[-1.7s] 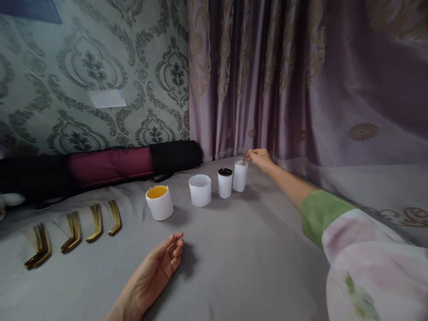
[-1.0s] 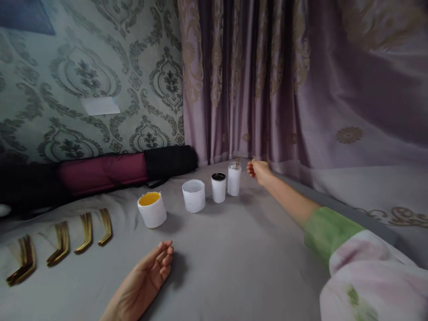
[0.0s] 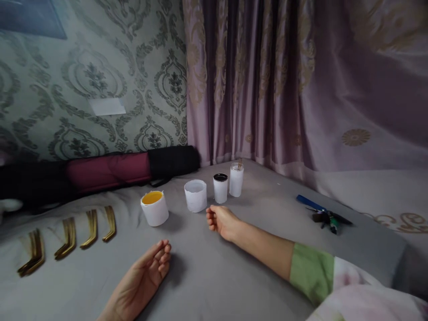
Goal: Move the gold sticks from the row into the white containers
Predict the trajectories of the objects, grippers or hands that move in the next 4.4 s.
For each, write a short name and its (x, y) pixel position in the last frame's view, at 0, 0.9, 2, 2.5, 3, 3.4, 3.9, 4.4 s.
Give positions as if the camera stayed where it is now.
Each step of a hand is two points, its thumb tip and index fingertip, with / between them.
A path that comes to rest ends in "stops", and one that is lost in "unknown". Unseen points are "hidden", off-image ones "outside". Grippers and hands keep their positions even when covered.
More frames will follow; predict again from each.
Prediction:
left hand: (165, 248)/(167, 243) (159, 245)/(161, 240) (134, 231)/(132, 231) (115, 220)/(111, 224) (110, 224)/(110, 223) (108, 227)/(111, 225) (111, 228)/(112, 226) (113, 232)/(114, 228)
right hand: (210, 210)/(208, 212) (174, 220)/(172, 230) (171, 225)/(169, 234) stops

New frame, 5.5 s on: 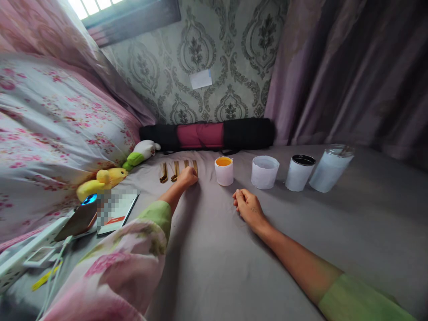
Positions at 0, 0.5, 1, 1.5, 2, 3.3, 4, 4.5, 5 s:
gold stick: hidden hidden hidden (195, 169) (196, 169) (205, 175) (209, 181) (205, 177) (208, 169)
left hand: (195, 179)/(197, 177) (195, 178)/(197, 177) (197, 178)/(197, 176) (197, 178)/(197, 177) (199, 174)/(198, 173) (212, 184)/(213, 181) (218, 188)/(220, 187) (218, 190)/(219, 188) (219, 192)/(222, 188)

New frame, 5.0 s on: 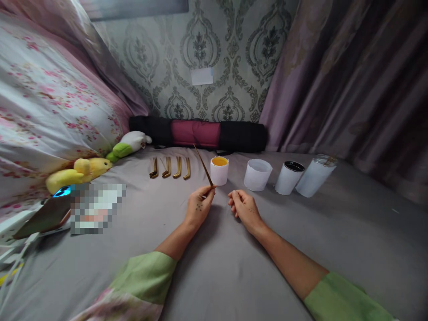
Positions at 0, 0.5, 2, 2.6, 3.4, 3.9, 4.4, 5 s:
gold stick: (205, 168) (220, 168) (244, 186) (248, 186) (249, 189) (250, 194) stops
left hand: (215, 191)/(217, 187) (223, 200)/(226, 194) (227, 205)/(232, 207) (232, 202)/(234, 202) (230, 205)/(235, 204) stops
right hand: (233, 191)/(229, 197) (235, 192)/(229, 196) (237, 191)/(234, 192) (242, 189)/(238, 191) (243, 192)/(241, 194) (254, 188)/(249, 192) (272, 179)/(265, 183) (281, 178)/(274, 181)

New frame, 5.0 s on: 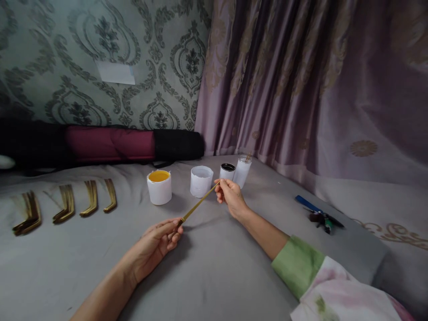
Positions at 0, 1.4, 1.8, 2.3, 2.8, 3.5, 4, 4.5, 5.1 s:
gold stick: (199, 203) (249, 170) (262, 153) (265, 144) (261, 142) (254, 153) (250, 157) stops
right hand: (221, 179)/(216, 183) (271, 150)/(267, 154) (286, 133)/(281, 138) (290, 121)/(281, 127) (280, 120)/(274, 125) (262, 137)/(257, 140) (257, 147)/(253, 150) (256, 150)/(252, 152) (252, 152)/(250, 154)

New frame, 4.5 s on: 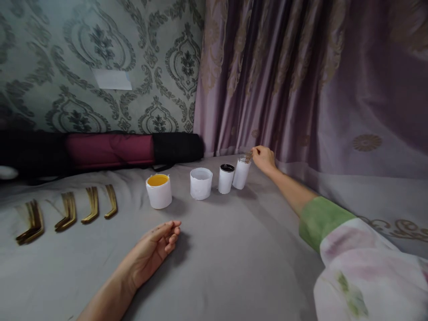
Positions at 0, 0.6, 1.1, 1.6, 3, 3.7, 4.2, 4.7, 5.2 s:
left hand: (176, 226)/(180, 223) (175, 226)/(180, 223) (175, 226)/(180, 223) (175, 226)/(180, 223) (171, 221)/(175, 222) (166, 221)/(170, 219) (167, 221)/(171, 219) (164, 216)/(165, 215) (139, 207)/(137, 210)

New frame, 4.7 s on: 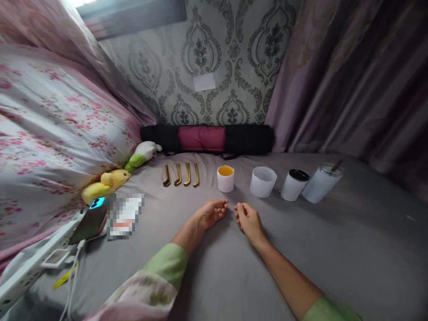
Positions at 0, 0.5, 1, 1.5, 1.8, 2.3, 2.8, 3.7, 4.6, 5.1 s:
left hand: (227, 202)/(228, 202) (212, 188)/(210, 190) (196, 184)/(198, 184) stops

